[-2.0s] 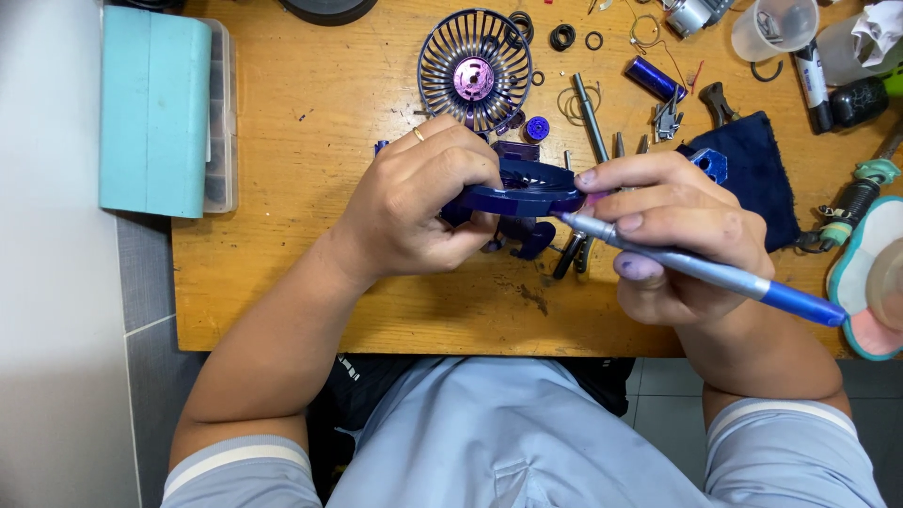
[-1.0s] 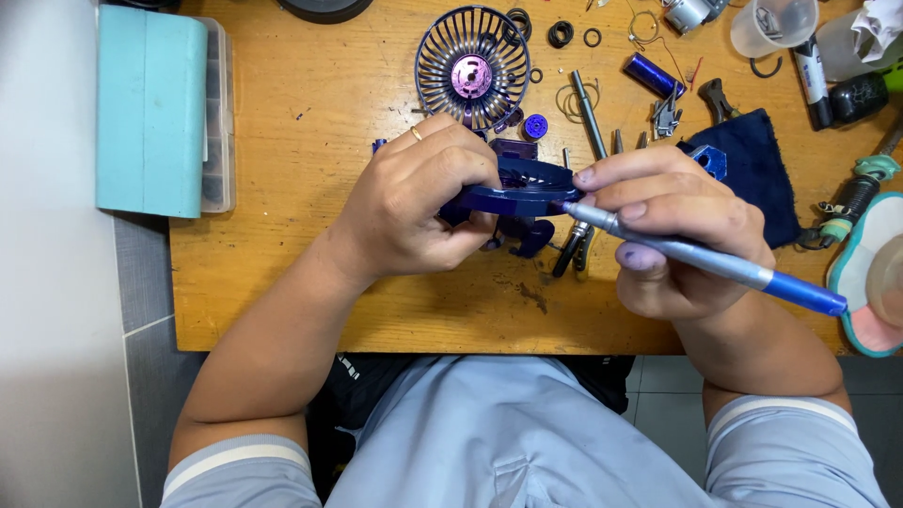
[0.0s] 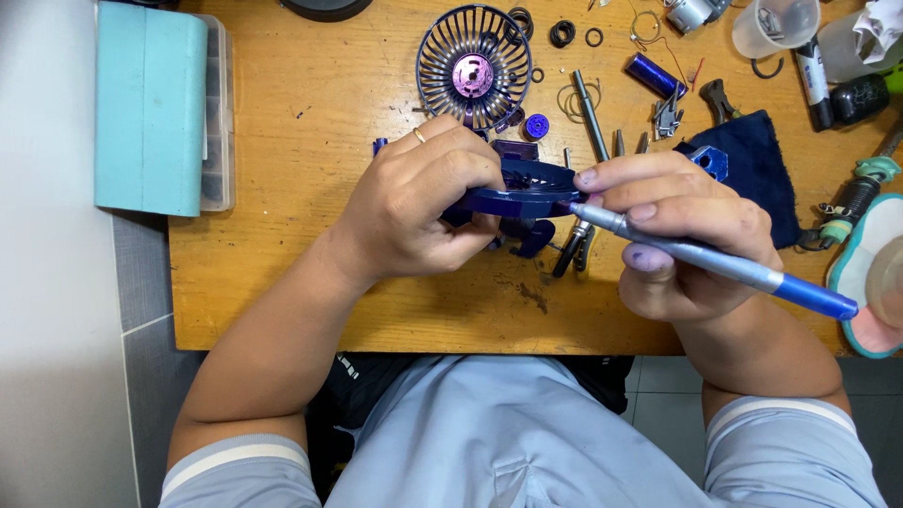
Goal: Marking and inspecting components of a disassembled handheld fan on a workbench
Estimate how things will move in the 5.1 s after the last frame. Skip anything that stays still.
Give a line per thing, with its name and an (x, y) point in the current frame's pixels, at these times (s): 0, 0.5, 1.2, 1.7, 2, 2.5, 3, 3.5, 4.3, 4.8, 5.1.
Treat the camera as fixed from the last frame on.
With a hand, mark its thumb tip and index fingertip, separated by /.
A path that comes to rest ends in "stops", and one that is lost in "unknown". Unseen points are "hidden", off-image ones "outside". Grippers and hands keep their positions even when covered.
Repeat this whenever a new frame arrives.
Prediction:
silver and blue marker pen: (710, 260) (709, 263) (700, 269) (702, 263) (701, 265) (698, 269) (694, 272) (699, 268) (696, 269) (695, 272) (691, 276)

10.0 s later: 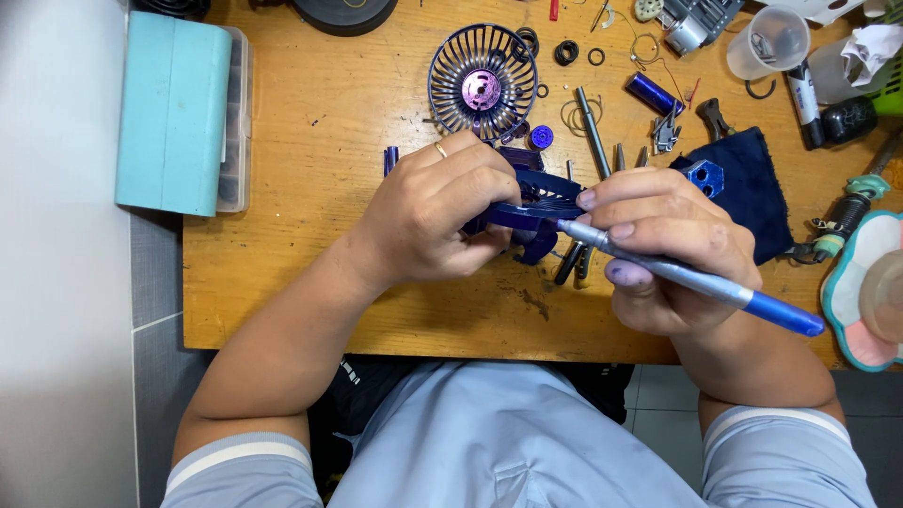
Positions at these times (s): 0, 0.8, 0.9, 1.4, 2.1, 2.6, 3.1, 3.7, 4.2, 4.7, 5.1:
silver and blue marker pen: (689, 277) (681, 281) (678, 288) (677, 285) (705, 279) (742, 192) (670, 161) (768, 167) (629, 281) (559, 281) (620, 275)
navy and purple fan front housing with handle: (528, 209) (529, 210) (531, 211) (530, 211) (531, 210) (531, 167) (528, 132) (559, 148) (549, 132) (534, 129) (555, 138)
left hand: (510, 209)/(510, 200) (513, 210)/(510, 201) (514, 210)/(510, 200) (513, 211)/(509, 200) (514, 207)/(509, 199) (512, 188)/(493, 170) (453, 100)/(450, 69) (480, 126)/(485, 91) (484, 148)/(491, 89) (533, 188)/(556, 172) (537, 201)/(560, 182)
right hand: (622, 268)/(618, 242) (611, 268)/(610, 244) (611, 273)/(609, 248) (611, 271)/(609, 244) (638, 263)/(633, 239) (708, 178)/(717, 154) (607, 177)/(645, 131) (688, 187)/(754, 156) (577, 254)/(594, 276) (525, 277)/(534, 278) (554, 289)/(596, 274)

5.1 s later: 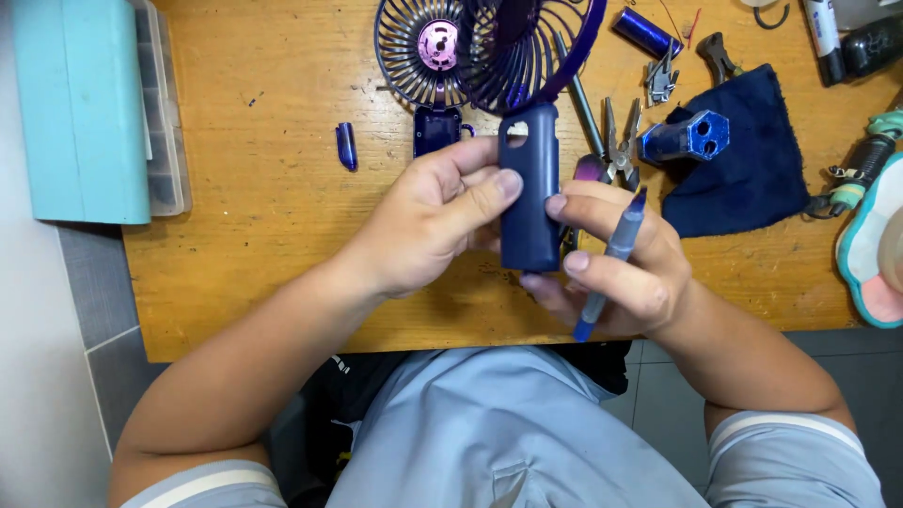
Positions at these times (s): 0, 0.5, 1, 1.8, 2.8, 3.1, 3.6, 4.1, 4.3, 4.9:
silver and blue marker pen: (611, 262) (655, 277) (604, 310) (750, 245) (739, 260) (764, 261) (742, 250) (727, 273) (711, 284) (722, 278)
navy and purple fan front housing with handle: (529, 102) (541, 122) (502, 139) (542, 177) (554, 193) (565, 196) (576, 201) (574, 206) stops
left hand: (512, 179)/(541, 152) (526, 232)/(528, 212) (507, 229)/(549, 197) (511, 236)/(550, 226) (515, 254)/(562, 240) (527, 262)/(564, 244) (531, 283)/(568, 255) (531, 295)/(565, 266) (531, 292)/(566, 268) (531, 284)/(568, 272)
right hand: (537, 279)/(582, 265) (560, 256)/(621, 280) (522, 320)/(580, 319) (688, 229)/(710, 207) (686, 243)/(701, 220) (716, 249)/(728, 220) (686, 241)/(699, 218) (652, 261)/(671, 235) (642, 263)/(651, 241) (653, 259)/(674, 234)

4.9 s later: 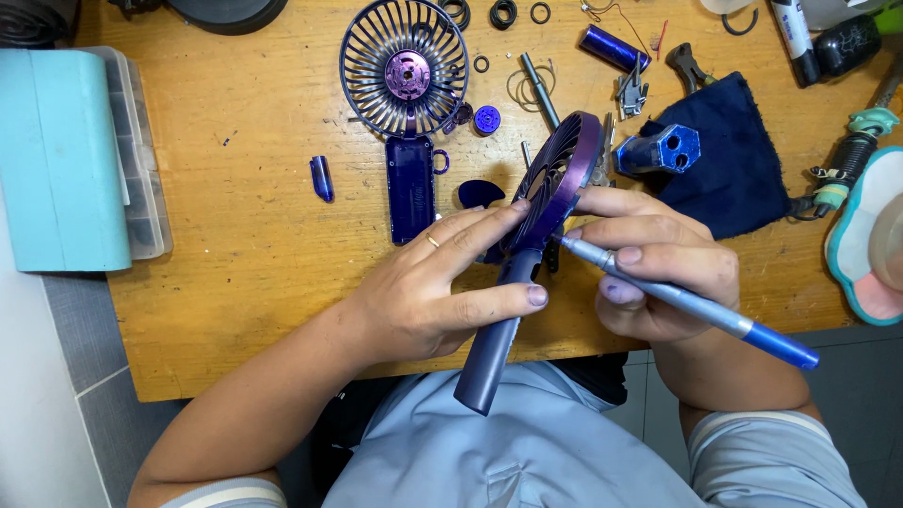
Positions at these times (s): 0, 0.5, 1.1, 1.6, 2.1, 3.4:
silver and blue marker pen: (686, 299) (685, 301) (692, 305) (686, 304) (701, 303) (724, 295)
right hand: (618, 282)/(636, 256) (620, 284)/(634, 256) (621, 289)/(645, 268) (611, 293)/(629, 268) (631, 283)/(656, 260) (648, 270)/(658, 247)

